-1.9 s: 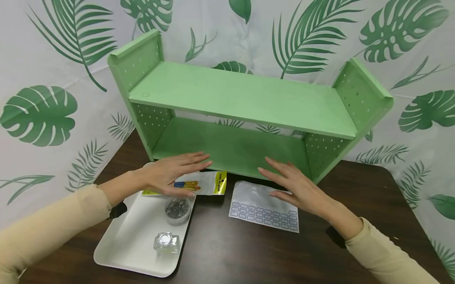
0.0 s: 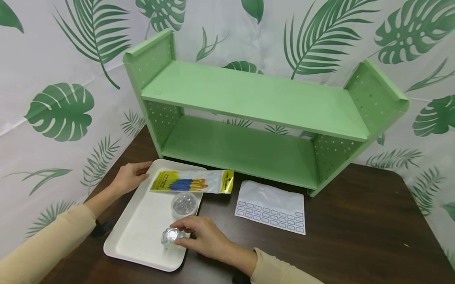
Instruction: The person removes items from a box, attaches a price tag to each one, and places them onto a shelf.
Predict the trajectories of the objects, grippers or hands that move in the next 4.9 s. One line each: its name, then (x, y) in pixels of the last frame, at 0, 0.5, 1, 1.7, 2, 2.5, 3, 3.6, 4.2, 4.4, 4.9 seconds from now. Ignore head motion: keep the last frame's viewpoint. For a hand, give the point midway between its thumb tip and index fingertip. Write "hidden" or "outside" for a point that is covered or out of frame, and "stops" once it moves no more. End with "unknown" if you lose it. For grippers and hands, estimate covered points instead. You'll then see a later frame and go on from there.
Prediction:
clear glass perfume bottle: (174, 237) (177, 232) (226, 216) (262, 229) stops
right hand: (175, 235) (181, 225) (235, 208) (271, 221) (270, 223) (270, 226) (270, 227) (302, 203) stops

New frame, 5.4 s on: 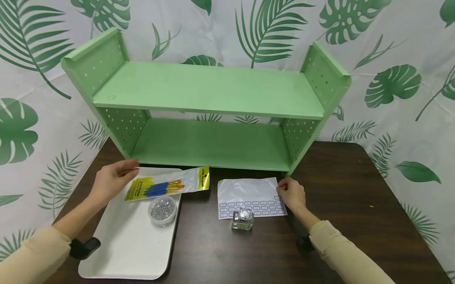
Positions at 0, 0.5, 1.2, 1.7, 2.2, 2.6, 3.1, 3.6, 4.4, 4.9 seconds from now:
white sheet of price labels: (251, 198) (250, 199) (250, 199) (250, 198) (245, 193) (242, 187) (235, 186) (231, 185) (230, 186) (228, 187)
small blue-bordered price sticker: (277, 198) (278, 199) (279, 200) (278, 199) (275, 194) (272, 189) (264, 188) (262, 187) stops
left hand: (142, 168) (216, 177) (220, 185) (223, 185) (219, 176) (213, 162) (255, 182) (260, 186) stops
right hand: (281, 187) (282, 188) (282, 188) (281, 187) (280, 184) (277, 179) (270, 177) (267, 177) stops

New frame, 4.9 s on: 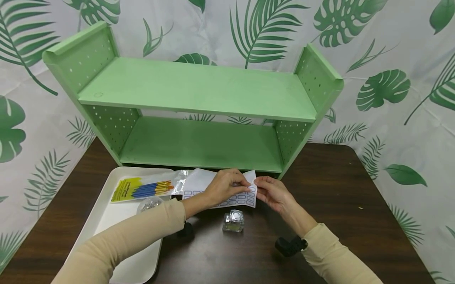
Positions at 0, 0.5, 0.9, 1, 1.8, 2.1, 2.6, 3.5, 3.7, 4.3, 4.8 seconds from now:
white sheet of price labels: (220, 189) (219, 190) (219, 191) (219, 191) (218, 191) (219, 192) (219, 193) (222, 194) (227, 194) (235, 194) (236, 193)
small blue-bordered price sticker: (252, 189) (252, 189) (252, 190) (252, 190) (252, 190) (252, 190) (252, 190) (253, 190) (248, 186) (224, 184) (213, 195)
left hand: (252, 188) (252, 189) (251, 190) (251, 190) (251, 190) (251, 189) (251, 189) (252, 190) (246, 186) (222, 184) (210, 196)
right hand: (258, 181) (257, 183) (258, 183) (258, 183) (258, 183) (258, 183) (258, 184) (259, 184) (261, 184) (269, 184) (273, 184)

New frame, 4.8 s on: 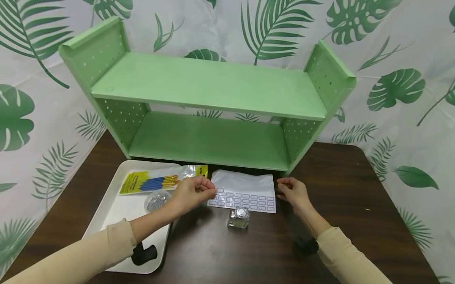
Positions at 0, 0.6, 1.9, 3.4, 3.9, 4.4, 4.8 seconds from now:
small blue-bordered price sticker: (220, 191) (237, 212) (240, 221) stops
left hand: (217, 192) (233, 213) (237, 222) (236, 221) (236, 220) (236, 216) (240, 213)
right hand: (279, 183) (245, 210) (248, 221) stops

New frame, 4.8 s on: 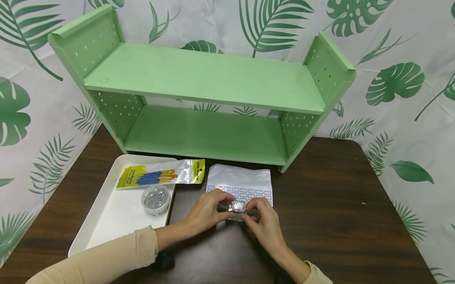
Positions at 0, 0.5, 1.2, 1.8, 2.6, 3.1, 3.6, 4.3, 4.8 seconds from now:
clear glass perfume bottle: (237, 211) (238, 211) (236, 212) (236, 212) (234, 189) (233, 140) (239, 101) (270, 79) (274, 81)
small blue-bordered price sticker: (237, 215) (238, 215) hidden hidden (237, 190) (234, 139) (241, 98) (274, 74) (277, 76)
left hand: (237, 208) (237, 210) (238, 210) (237, 212) (237, 186) (231, 137) (238, 96) (272, 68) (276, 70)
right hand: (246, 214) (247, 214) (316, 138) (313, 129) stops

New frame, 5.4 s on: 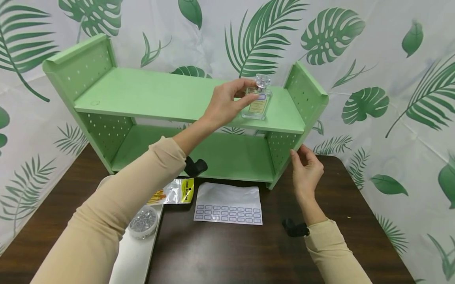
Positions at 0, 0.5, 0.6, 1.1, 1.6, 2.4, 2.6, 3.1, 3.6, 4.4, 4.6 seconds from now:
left hand: (260, 92) (259, 89) (256, 87) (236, 94) (187, 129) (107, 171) (103, 176) (100, 183) stops
right hand: (296, 147) (297, 147) (297, 147) (297, 146) (296, 146) (296, 146) (295, 146) (295, 146) (298, 146) (266, 155) (236, 165)

